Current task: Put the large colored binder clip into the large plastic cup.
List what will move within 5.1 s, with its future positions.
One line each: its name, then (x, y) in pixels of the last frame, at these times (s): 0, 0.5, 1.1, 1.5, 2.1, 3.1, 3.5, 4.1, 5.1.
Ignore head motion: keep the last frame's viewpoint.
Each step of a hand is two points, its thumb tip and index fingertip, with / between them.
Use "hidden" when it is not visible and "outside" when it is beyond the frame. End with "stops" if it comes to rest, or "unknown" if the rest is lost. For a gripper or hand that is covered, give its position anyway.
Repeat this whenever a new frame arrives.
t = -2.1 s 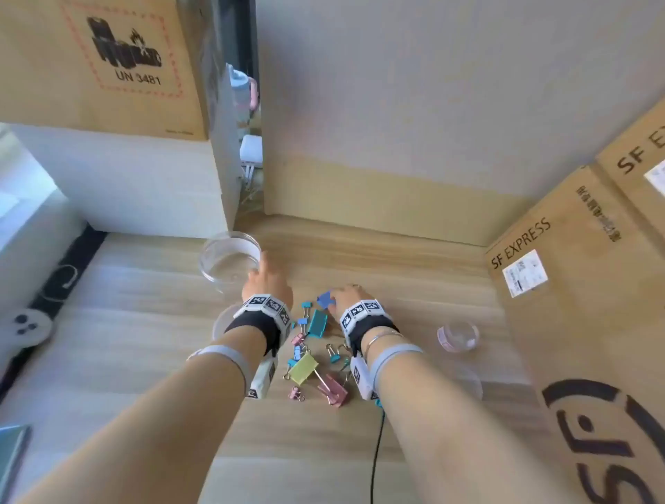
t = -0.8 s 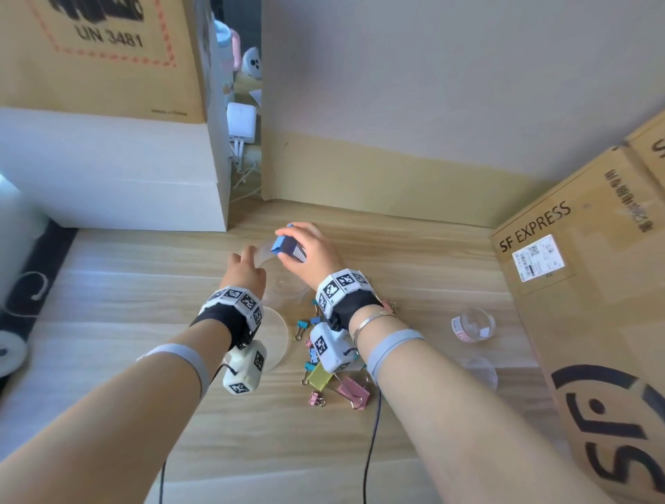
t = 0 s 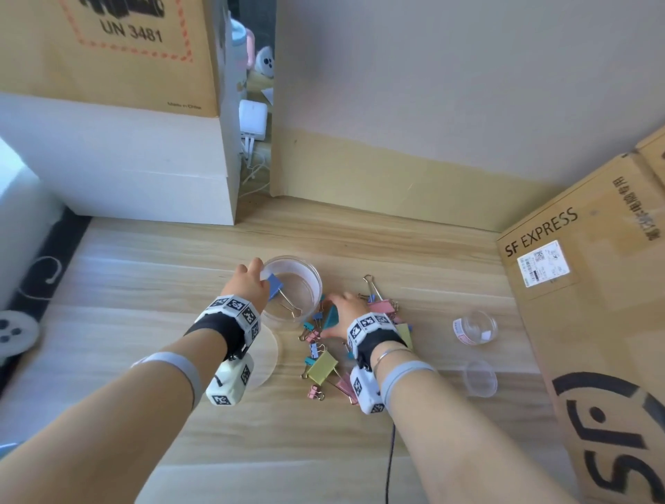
large clear plastic cup: (290, 291) (294, 294) (295, 295) (296, 295) (290, 292) (297, 298) (294, 297) (302, 306) (301, 314)
large teal binder clip: (330, 316) (318, 245) (299, 300) stops
large pink binder clip: (381, 308) (377, 306) (372, 305) (368, 304) (306, 301) (323, 331) stops
large yellow binder clip: (403, 335) (403, 335) (403, 335) (403, 335) (403, 335) (376, 307) (306, 309) (314, 320) (314, 320)
large pink binder clip: hidden (392, 372) (392, 372) (392, 372) (392, 372) (392, 372) (387, 375) (381, 379) (298, 338)
left hand: (258, 280)/(260, 270) (263, 273)/(265, 275) (262, 278)/(262, 283) (261, 278)/(263, 283) (261, 277)/(263, 284) (264, 277)/(263, 285) (263, 279)/(263, 287) (270, 293)/(269, 289) (276, 302)/(269, 307)
right hand: (316, 337)/(327, 303) (309, 256)/(317, 235) (352, 284)/(354, 274) (360, 313)/(363, 297) (296, 313)/(296, 289) (375, 294)/(374, 288) (314, 290)/(310, 298) (370, 373)/(371, 348) (299, 315)/(313, 323)

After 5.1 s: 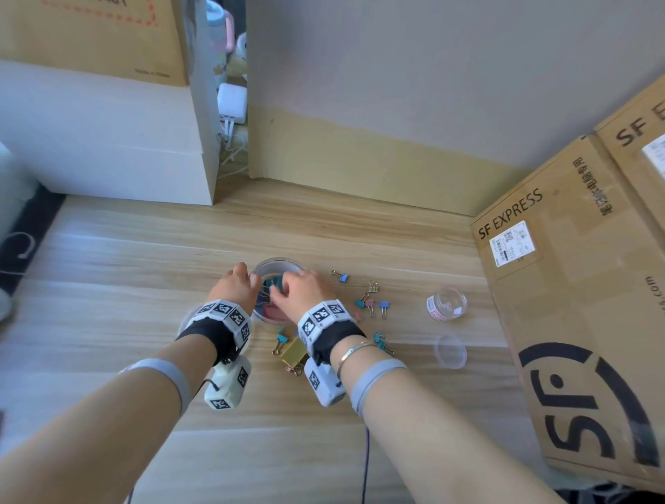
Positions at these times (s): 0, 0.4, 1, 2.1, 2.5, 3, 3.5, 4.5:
large yellow binder clip: (293, 352) (293, 352) (313, 290) (253, 280) stops
large pink binder clip: (324, 355) (324, 355) (324, 355) (320, 343) (319, 253) (295, 267) (277, 279) (277, 279)
large teal binder clip: hidden hidden hidden hidden (377, 369) (378, 370) (378, 371) (284, 297)
left hand: (251, 275)/(245, 280) (240, 275)/(240, 282) (240, 270)/(243, 266) (242, 271)/(245, 263) (241, 271)/(245, 265) (241, 273)/(245, 266) (246, 276)/(250, 271) (246, 272)/(251, 268)
right hand: (274, 287)/(287, 295) (288, 345)/(305, 332) (311, 302)/(312, 281) (324, 360)/(309, 330) (308, 269)/(323, 245) (272, 270)/(286, 270) (362, 368)/(366, 345) (273, 301)/(285, 286)

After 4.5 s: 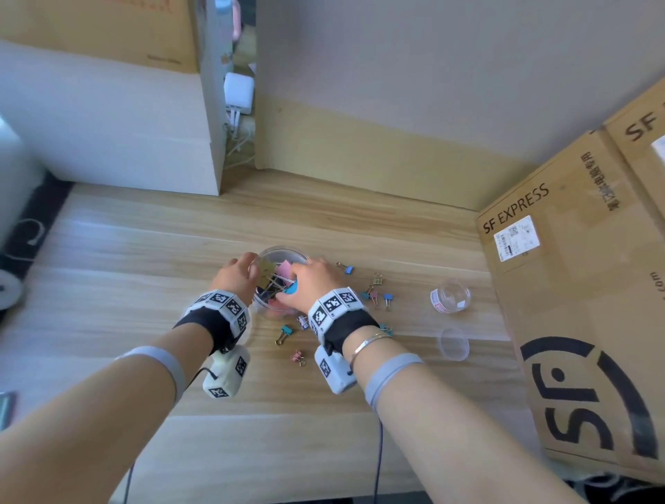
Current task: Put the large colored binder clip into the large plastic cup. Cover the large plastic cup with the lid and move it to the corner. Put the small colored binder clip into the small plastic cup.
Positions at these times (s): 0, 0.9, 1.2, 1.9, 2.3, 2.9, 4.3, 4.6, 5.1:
large clear plastic cup: (279, 276) (272, 274) (273, 274) (274, 275) (261, 280) (265, 276) (325, 192) stops
large clear lid: hidden (216, 315) (193, 264) (274, 268) (261, 268) (266, 265) (327, 182) stops
large teal binder clip: (291, 287) (316, 198) stops
small blue binder clip: (348, 269) (348, 269) (348, 269) (348, 269) (348, 269) (348, 269) (348, 269) (355, 282) (353, 294)
left hand: (253, 262)/(257, 258) (252, 338)/(238, 285) (240, 268)/(206, 229) (244, 253)/(249, 227) (265, 312)/(238, 253) (269, 314)/(250, 252) (325, 258)/(334, 244) (343, 294)/(350, 283) (316, 289)/(325, 279)
right hand: (280, 291)/(292, 277) (315, 271)/(308, 273) (313, 273)/(307, 275) (287, 257)/(291, 228) (254, 308)/(241, 250) (250, 299)/(255, 239) (373, 263)/(365, 254) (361, 300)/(353, 289) (438, 305)/(439, 273)

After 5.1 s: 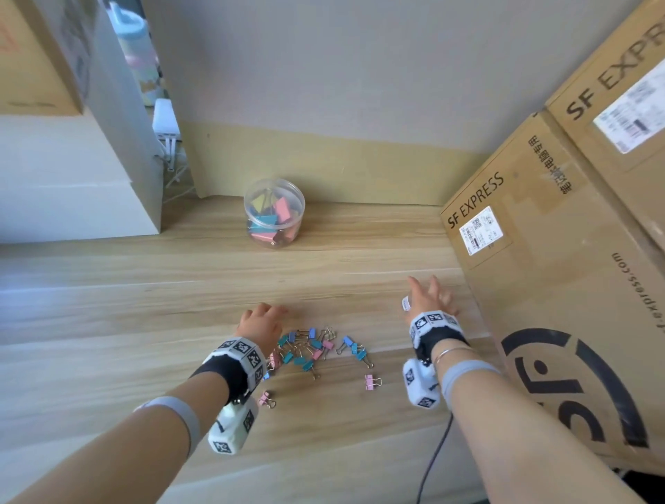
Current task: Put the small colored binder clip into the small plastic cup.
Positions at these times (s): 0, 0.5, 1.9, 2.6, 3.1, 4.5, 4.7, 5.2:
small clear plastic cup: (416, 302) (290, 287) (273, 306) (272, 306) (255, 309) (253, 319) stops
small yellow binder clip: (295, 315) (295, 315) (295, 315) (295, 315) (295, 315) hidden (297, 299) (286, 307)
left hand: (278, 320)/(287, 306) (275, 321)/(268, 282) (282, 326)/(264, 285) (281, 327)/(264, 285) (259, 334)/(245, 291) (255, 346)/(243, 300) stops
right hand: (410, 314)/(407, 279) (288, 297)/(284, 267) (301, 348)/(301, 330) (307, 318)/(299, 311) (288, 330)/(288, 316) (289, 302)/(282, 286) (316, 322)/(310, 291) (307, 323)/(301, 320)

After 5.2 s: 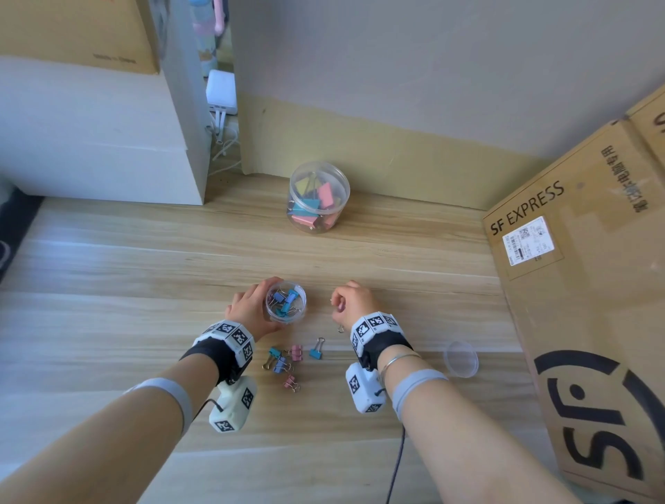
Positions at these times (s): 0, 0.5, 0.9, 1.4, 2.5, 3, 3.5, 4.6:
small clear plastic cup: (286, 301) (288, 302) (287, 302) (291, 305) (291, 310) (279, 310) (278, 310) (261, 314)
small pink binder clip: (296, 353) (296, 353) (296, 353) (296, 353) (296, 353) (298, 354) (313, 308) hidden
small teal binder clip: (316, 353) (316, 353) (316, 353) (316, 353) (316, 353) (314, 345) (311, 336) hidden
small yellow binder clip: (335, 293) (324, 301) (314, 307) hidden hidden hidden hidden hidden
left hand: (285, 325)/(277, 279) (286, 324)/(280, 278) (286, 323)/(280, 279) (291, 327)/(285, 282) (292, 333)/(287, 285) (281, 336)/(271, 289) (279, 334)/(271, 289) (263, 340)/(253, 293)
right hand: (339, 312)/(333, 308) (324, 283)/(318, 273) (319, 313)/(313, 286) (316, 295)/(315, 284) (305, 302)/(304, 291) (300, 366)/(290, 350) (312, 316)/(304, 312) (277, 358)/(277, 346)

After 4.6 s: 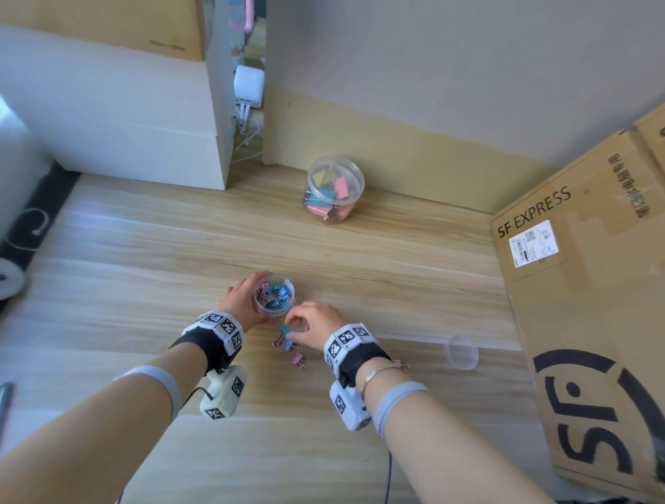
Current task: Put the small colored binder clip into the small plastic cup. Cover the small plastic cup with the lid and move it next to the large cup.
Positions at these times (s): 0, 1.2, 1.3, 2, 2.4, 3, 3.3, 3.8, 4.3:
small clear plastic cup: (273, 295) (278, 300) (279, 300) (318, 314) (332, 314) (344, 302) (346, 298) stops
small clear lid: (462, 351) (462, 351) (462, 351) (462, 351) (462, 351) (462, 351) (434, 336) (388, 311) (349, 287)
small pink binder clip: (399, 365) (399, 365) (399, 365) (395, 355) (393, 349) hidden hidden hidden hidden
left hand: (274, 319)/(267, 275) (278, 324)/(273, 280) (276, 323)/(272, 280) (315, 332)/(315, 290) (331, 337)/(329, 292) (340, 323)/(340, 281) (343, 319)/(341, 278) stops
right hand: (288, 335)/(288, 325) (290, 367)/(295, 347) (298, 367)/(292, 354) (374, 340)/(376, 327) (389, 359)/(382, 351) (419, 319)/(423, 302) (431, 338)/(445, 312) (375, 325)/(382, 294) (341, 305)/(351, 281)

